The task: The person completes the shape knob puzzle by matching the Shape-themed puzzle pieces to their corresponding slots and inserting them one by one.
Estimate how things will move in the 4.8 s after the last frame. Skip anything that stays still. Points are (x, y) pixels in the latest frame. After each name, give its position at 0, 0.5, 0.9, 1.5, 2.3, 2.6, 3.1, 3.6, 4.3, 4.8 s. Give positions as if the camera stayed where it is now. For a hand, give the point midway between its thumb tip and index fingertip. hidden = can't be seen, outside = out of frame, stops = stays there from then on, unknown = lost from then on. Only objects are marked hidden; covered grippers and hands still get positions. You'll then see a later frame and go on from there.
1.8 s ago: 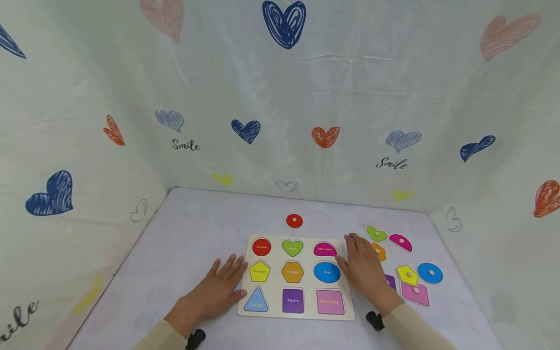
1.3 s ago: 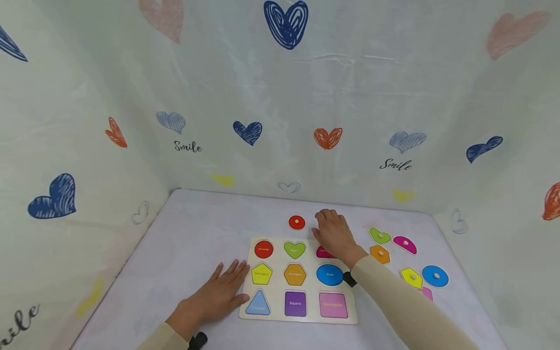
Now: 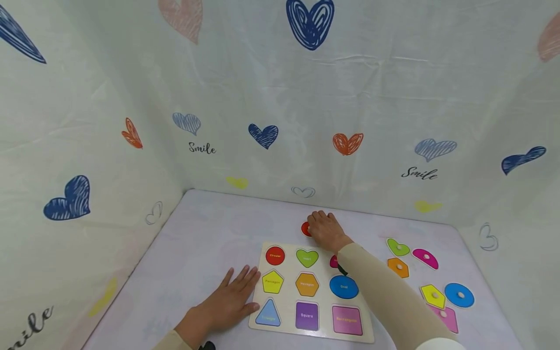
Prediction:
red circle puzzle piece: (309, 228) (309, 229) (309, 227) (301, 229) (282, 245) (276, 249) (275, 253) stops
right hand: (308, 229) (310, 230) (311, 228) (302, 229) (280, 245) (275, 249) (275, 252) (273, 253) (273, 254) (284, 251)

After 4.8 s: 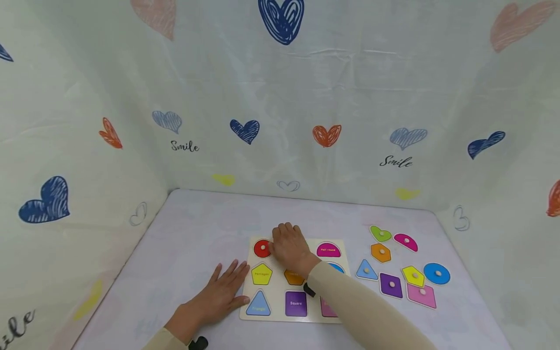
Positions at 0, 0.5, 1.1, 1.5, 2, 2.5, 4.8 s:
green heart puzzle piece: (381, 233) (381, 233) (381, 233) (381, 233) (381, 233) (380, 233) (303, 242)
right hand: (271, 244) (306, 232) (355, 228) (376, 229) (385, 234) (384, 240) (305, 242)

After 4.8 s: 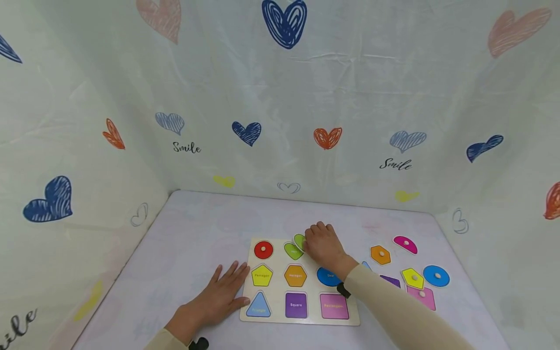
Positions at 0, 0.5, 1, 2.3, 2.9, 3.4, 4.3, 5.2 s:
green heart puzzle piece: (304, 243) (295, 248) stops
right hand: (306, 243) (298, 249) (295, 250) (297, 252) (296, 252) (299, 249) (329, 241) (394, 237)

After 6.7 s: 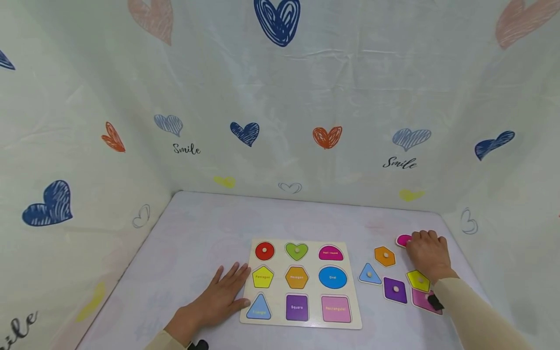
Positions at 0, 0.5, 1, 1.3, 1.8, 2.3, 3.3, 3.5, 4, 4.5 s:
magenta semicircle puzzle piece: (408, 242) (399, 237) (382, 235) (370, 237) (349, 242) (331, 249) stops
right hand: (415, 249) (406, 242) (390, 242) (375, 241) (351, 247) (331, 252) stops

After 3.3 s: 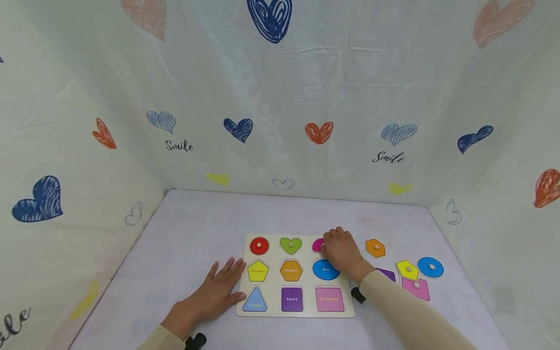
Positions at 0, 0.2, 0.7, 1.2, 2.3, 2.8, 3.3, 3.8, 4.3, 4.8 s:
yellow pentagon puzzle piece: (407, 270) (407, 270) (407, 270) (407, 270) (407, 270) (407, 270) (407, 268) (406, 268) (403, 265) (387, 259)
right hand: (322, 247) (322, 248) (322, 248) (324, 248) (381, 257) (412, 271) (414, 274) (412, 275) (409, 271) (392, 265)

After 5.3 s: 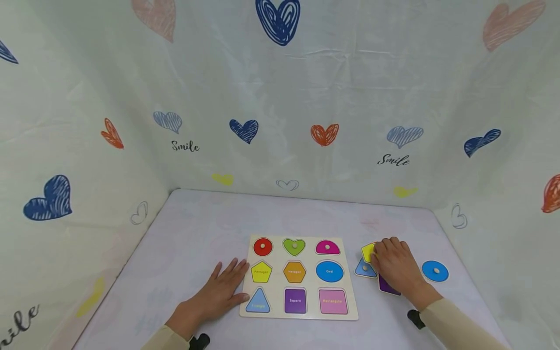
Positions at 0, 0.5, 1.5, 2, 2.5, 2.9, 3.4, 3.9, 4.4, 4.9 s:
yellow pentagon puzzle piece: (372, 253) (344, 251) (291, 260) (272, 266) (264, 270) stops
right hand: (375, 258) (347, 255) (291, 262) (270, 266) (262, 269) stops

